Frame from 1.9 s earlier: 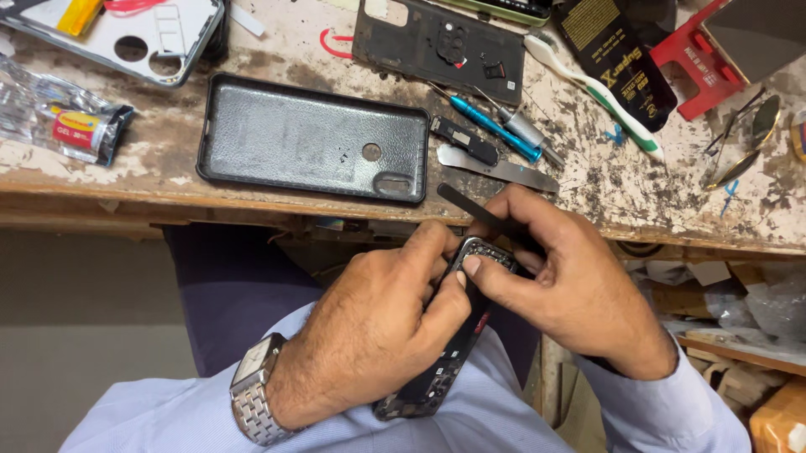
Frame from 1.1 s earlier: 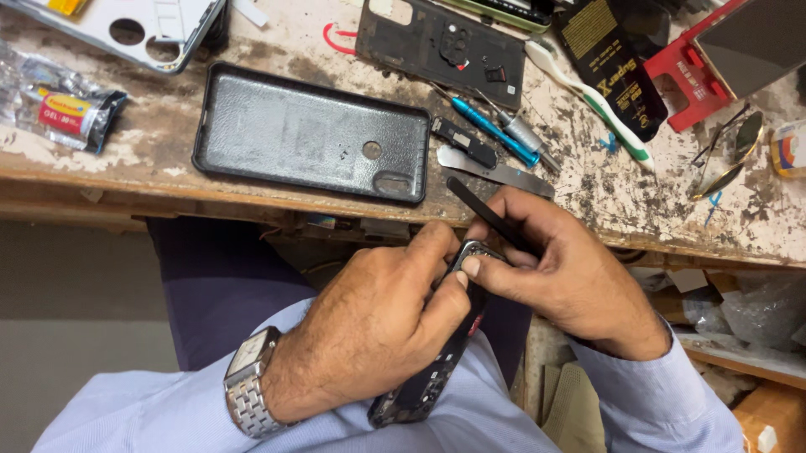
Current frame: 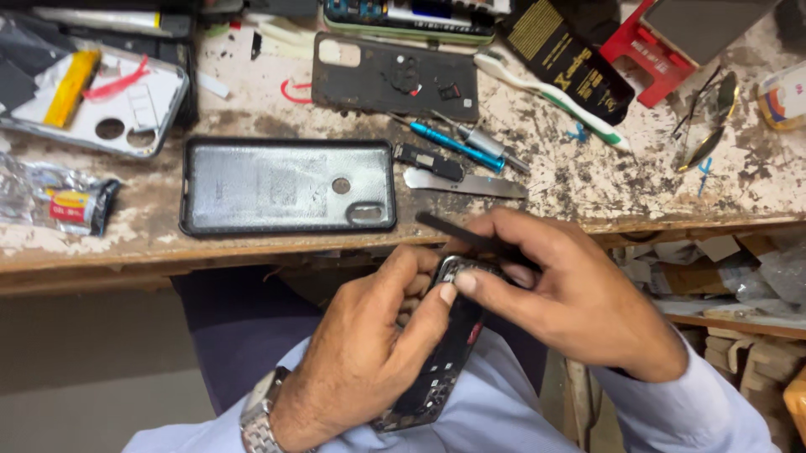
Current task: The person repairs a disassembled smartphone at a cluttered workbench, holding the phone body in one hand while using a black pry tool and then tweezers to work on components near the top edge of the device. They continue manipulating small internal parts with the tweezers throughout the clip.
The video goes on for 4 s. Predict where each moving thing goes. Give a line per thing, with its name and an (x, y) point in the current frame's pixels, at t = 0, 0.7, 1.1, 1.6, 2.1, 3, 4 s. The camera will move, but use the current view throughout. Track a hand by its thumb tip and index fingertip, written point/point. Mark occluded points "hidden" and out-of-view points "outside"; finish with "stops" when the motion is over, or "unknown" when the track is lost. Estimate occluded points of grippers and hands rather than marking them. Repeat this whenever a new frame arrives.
opened black smartphone body: (443, 342) (415, 290) (415, 222) (392, 176) (374, 202) (419, 221) (455, 277)
black ESD tweezers: (481, 242) (460, 285) (467, 239) (462, 110) (445, 99) (479, 138) (512, 189)
left hand: (449, 294)/(449, 272) (383, 289)/(383, 261) (387, 228)/(383, 197) (368, 130)/(369, 118) (353, 139)/(354, 135) (412, 163)/(405, 156) (450, 223)/(446, 212)
right hand: (466, 289)/(462, 252) (414, 304)/(422, 262) (414, 237)/(433, 197) (416, 149)/(415, 120) (403, 140)/(400, 125) (438, 166)/(441, 147) (478, 221)/(478, 201)

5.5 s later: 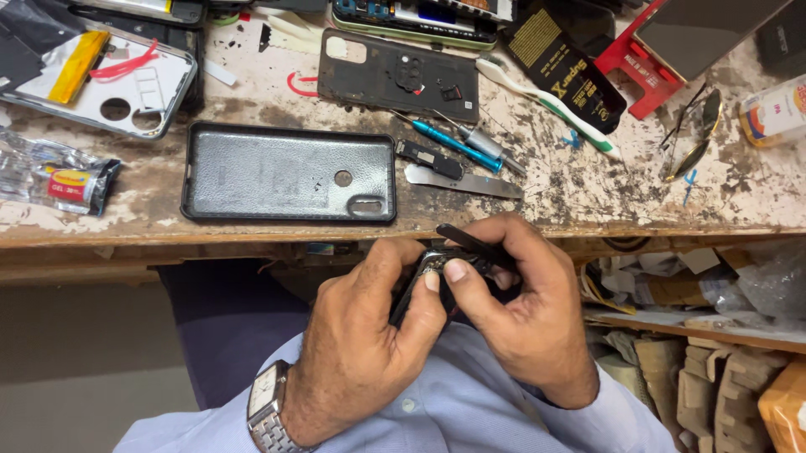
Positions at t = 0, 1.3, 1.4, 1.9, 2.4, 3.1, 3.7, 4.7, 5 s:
opened black smartphone body: (443, 297) (455, 258) (459, 253) (474, 249) (482, 269) (480, 283) (466, 302) (472, 318) (483, 319)
black ESD tweezers: (484, 250) (491, 206) (496, 201) (507, 187) (524, 211) (507, 214) (495, 225) (527, 240) (542, 238)
left hand: (435, 277)/(424, 261) (446, 238)/(438, 216) (451, 233)/(440, 211) (467, 206)/(461, 187) (485, 232)/(475, 207) (477, 249)/(470, 228) (457, 255)/(460, 242) (463, 268)/(467, 263) (471, 268)/(478, 262)
right hand: (455, 265)/(465, 246) (459, 231)/(464, 204) (464, 226)/(468, 201) (481, 205)/(477, 188) (505, 223)/(499, 194) (485, 230)/(503, 213) (471, 245)/(493, 235) (510, 259)/(492, 245) (524, 251)/(502, 242)

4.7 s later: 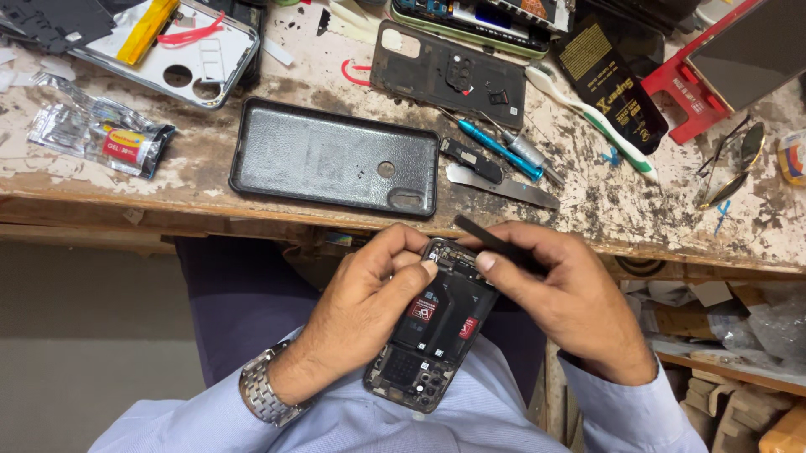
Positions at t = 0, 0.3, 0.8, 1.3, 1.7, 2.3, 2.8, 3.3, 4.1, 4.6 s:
opened black smartphone body: (433, 325) (445, 327) (456, 311) (425, 316) (422, 304) (379, 295) (362, 292) (288, 305) (251, 334) (244, 373)
black ESD tweezers: (504, 247) (521, 246) (532, 224) (525, 243) (512, 244) (459, 225) (439, 225) (436, 220) (400, 193) (339, 334)
small black speaker module: (472, 160) (472, 160) (472, 160) (472, 160) (472, 160) (472, 160) (472, 160) (472, 160) (357, 182) (263, 289)
left hand: (429, 268)/(435, 264) (437, 270)/(448, 265) (448, 246)/(457, 240) (427, 274)/(435, 247) (421, 307)/(416, 290) (371, 307)/(359, 296) (350, 310)/(341, 295) (281, 282)/(295, 254) (242, 296)/(262, 262) (237, 335)/(262, 271)
right hand: (482, 265)/(466, 248) (499, 258)/(477, 246) (502, 246)/(493, 222) (477, 246)/(478, 230) (468, 258)/(468, 225) (420, 260)/(423, 235) (399, 261)/(403, 233) (388, 221)/(398, 197) (381, 202)/(398, 176) (320, 314)/(295, 279)

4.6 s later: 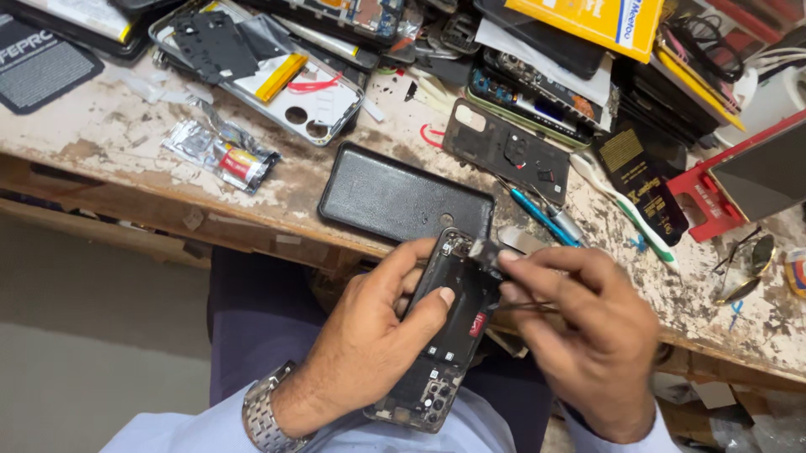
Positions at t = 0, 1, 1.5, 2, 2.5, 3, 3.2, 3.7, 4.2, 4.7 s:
opened black smartphone body: (438, 331) (433, 387) (441, 395) (438, 406) (428, 412) (440, 438) (439, 439) (441, 440) (449, 442) (463, 444)
black ESD tweezers: (539, 306) (527, 362) (525, 365) (527, 372) (535, 375) (554, 411) (553, 415) (556, 418) (563, 424) (602, 327)
small black speaker module: (494, 258) (473, 309) (477, 317) (475, 329) (474, 331) (499, 361) (498, 366) (502, 371) (511, 378) (571, 295)
left hand: (443, 297)/(458, 252) (437, 311)/(462, 309) (445, 322)/(471, 312) (443, 335)/(469, 320) (436, 340)/(445, 305) (438, 378)/(434, 347) (434, 381)/(435, 353) (436, 384)/(436, 353) (446, 389)/(444, 366) (458, 391)/(456, 370)
right hand: (512, 291)/(511, 256) (491, 337)/(489, 308) (497, 343)/(487, 312) (494, 351)/(485, 319) (499, 356)/(506, 318) (509, 374)/(528, 340) (507, 380)/(530, 345) (509, 382)/(531, 345) (515, 387)/(536, 351) (584, 315)/(593, 295)

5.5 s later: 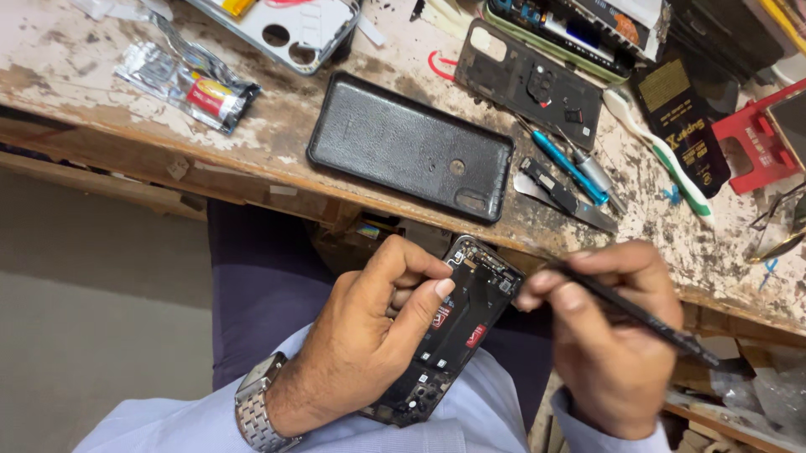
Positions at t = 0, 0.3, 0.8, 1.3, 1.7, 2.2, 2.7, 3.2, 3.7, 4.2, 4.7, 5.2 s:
opened black smartphone body: (445, 332) (447, 336) (457, 331) (464, 324) (468, 321) (474, 316) (480, 311) (485, 309) (488, 304) (495, 300) (502, 299) (508, 297)
black ESD tweezers: (630, 311) (586, 337) (594, 322) (601, 313) (602, 306) (611, 307) (614, 298) (614, 295) (602, 314) (620, 297) (629, 302) (633, 289)
left hand: (443, 288)/(442, 274) (448, 295)/(447, 279) (458, 292)/(457, 280) (466, 287)/(466, 273) (470, 282)/(470, 269) (477, 278)/(476, 267) (482, 273)/(481, 262) (489, 273)/(485, 262) (487, 262)/(488, 250) (494, 258)/(493, 247) (502, 259)/(502, 247) (508, 257)/(507, 246)
right hand: (575, 289)/(584, 271) (520, 304)/(536, 295) (515, 295)/(533, 290) (522, 289)/(539, 279) (524, 284)/(546, 273) (529, 280)/(546, 270) (535, 278)/(556, 265) (536, 274)/(556, 262) (529, 275)/(552, 261) (542, 268)/(570, 254) (545, 269)/(573, 256) (557, 266)/(583, 253)

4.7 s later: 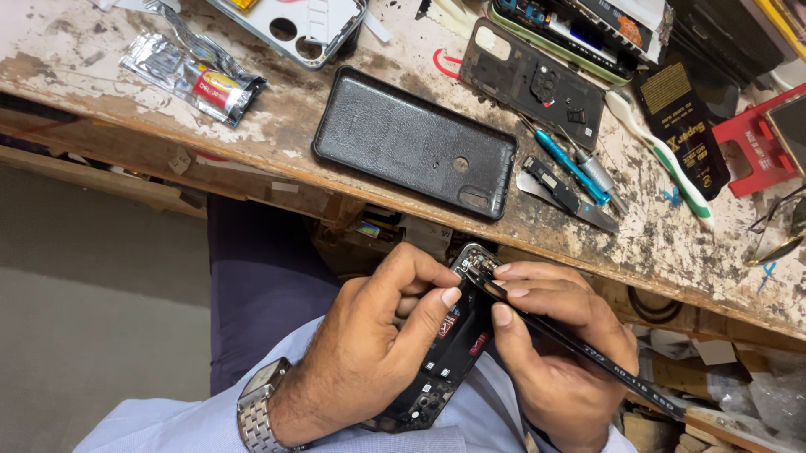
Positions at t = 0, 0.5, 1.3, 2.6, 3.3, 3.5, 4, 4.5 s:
opened black smartphone body: (447, 338) (455, 336) (465, 334) (486, 330) (492, 332) (496, 331) (510, 332) (517, 328)
black ESD tweezers: (577, 347) (583, 333) (597, 330) (617, 332) (630, 326) (635, 329) (652, 335) (663, 344)
left hand: (449, 296)/(451, 283) (455, 294)/(457, 280) (466, 293)/(466, 278) (487, 290)/(486, 274) (494, 291)/(485, 255) (500, 291)/(490, 252) (517, 293)/(503, 249) (529, 290)/(521, 230)
right hand: (496, 306)/(521, 295) (509, 302)/(533, 291) (520, 300)/(545, 289) (531, 292)/(559, 283) (541, 290)/(568, 282) (544, 295)/(572, 286) (553, 295)/(583, 285) (557, 294)/(580, 286)

